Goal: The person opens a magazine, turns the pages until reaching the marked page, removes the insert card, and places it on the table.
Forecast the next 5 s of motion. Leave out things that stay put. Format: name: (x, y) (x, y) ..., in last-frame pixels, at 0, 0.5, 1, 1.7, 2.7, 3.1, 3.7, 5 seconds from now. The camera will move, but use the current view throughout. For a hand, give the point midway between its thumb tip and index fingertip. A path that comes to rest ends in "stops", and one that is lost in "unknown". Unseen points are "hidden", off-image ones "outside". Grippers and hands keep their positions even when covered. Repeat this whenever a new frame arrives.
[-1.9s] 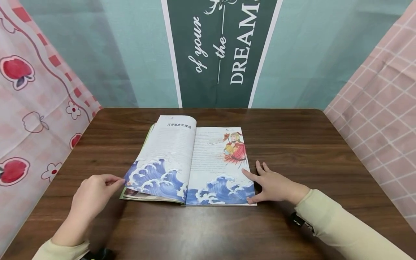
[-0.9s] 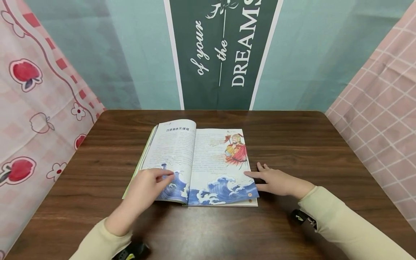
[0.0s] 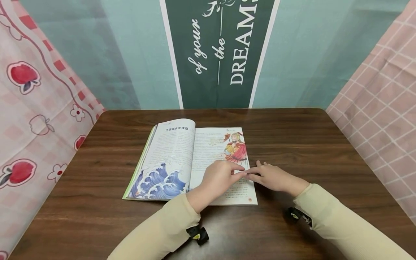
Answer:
left hand: (251, 174) (254, 174) (213, 159) (131, 178) (156, 163) (224, 168) (255, 177) (203, 162)
right hand: (250, 176) (251, 174) (253, 179) (250, 186) (252, 175) (250, 175) (249, 176) (252, 179)

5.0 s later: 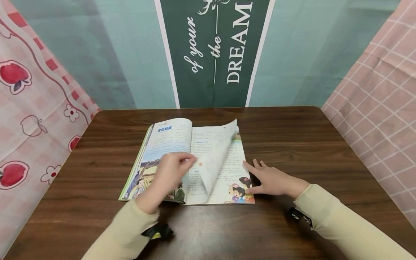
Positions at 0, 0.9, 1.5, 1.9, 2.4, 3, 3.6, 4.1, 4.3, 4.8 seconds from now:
left hand: (200, 161) (130, 192) (186, 175) (238, 176) (244, 172) (177, 162) (129, 181) (127, 186) (128, 187) (152, 174)

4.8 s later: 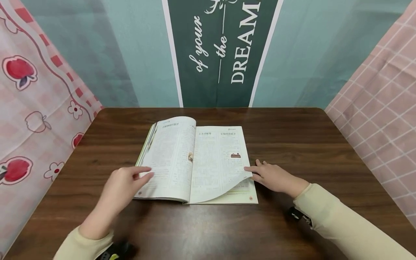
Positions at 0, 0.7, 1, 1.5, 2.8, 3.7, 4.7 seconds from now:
left hand: (156, 173) (243, 171) (249, 173) (243, 172) (150, 178) (138, 187) (245, 170)
right hand: (252, 174) (250, 172) (249, 172) (252, 170) (253, 184) (253, 173) (250, 171)

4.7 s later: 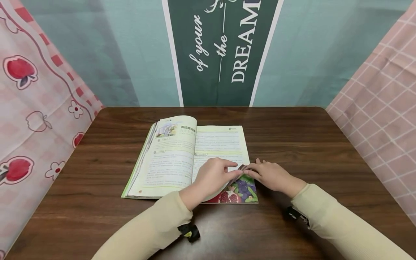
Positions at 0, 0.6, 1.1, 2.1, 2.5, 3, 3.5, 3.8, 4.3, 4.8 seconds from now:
left hand: (245, 170) (246, 170) (220, 162) (150, 176) (141, 186) (138, 193) (155, 178) (209, 169) (247, 168) (246, 167)
right hand: (250, 171) (251, 170) (254, 173) (253, 185) (251, 184) (253, 174) (252, 172) (252, 171) (252, 172) (251, 168)

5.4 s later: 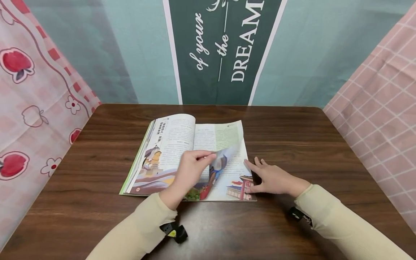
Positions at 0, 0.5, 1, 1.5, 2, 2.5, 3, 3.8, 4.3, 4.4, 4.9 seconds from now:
left hand: (219, 156) (161, 156) (133, 178) (132, 188) (146, 179) (223, 178) (246, 172) (188, 161) (152, 173) (147, 175) (136, 183)
right hand: (251, 176) (250, 183) (248, 186) (247, 182) (249, 176) (246, 174) (246, 173) (248, 183) stops

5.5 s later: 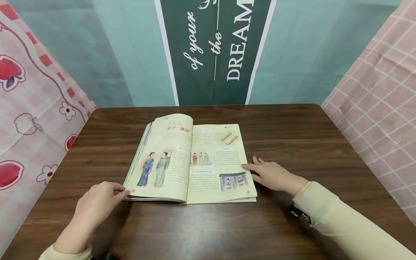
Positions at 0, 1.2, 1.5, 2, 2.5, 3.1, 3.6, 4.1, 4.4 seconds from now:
left hand: (132, 193) (237, 169) (247, 166) (226, 158) (174, 160) (138, 182) (137, 181) (207, 171) (241, 170)
right hand: (250, 172) (249, 168) (249, 169) (250, 164) (248, 179) (248, 181) (248, 173) (251, 169) (250, 168)

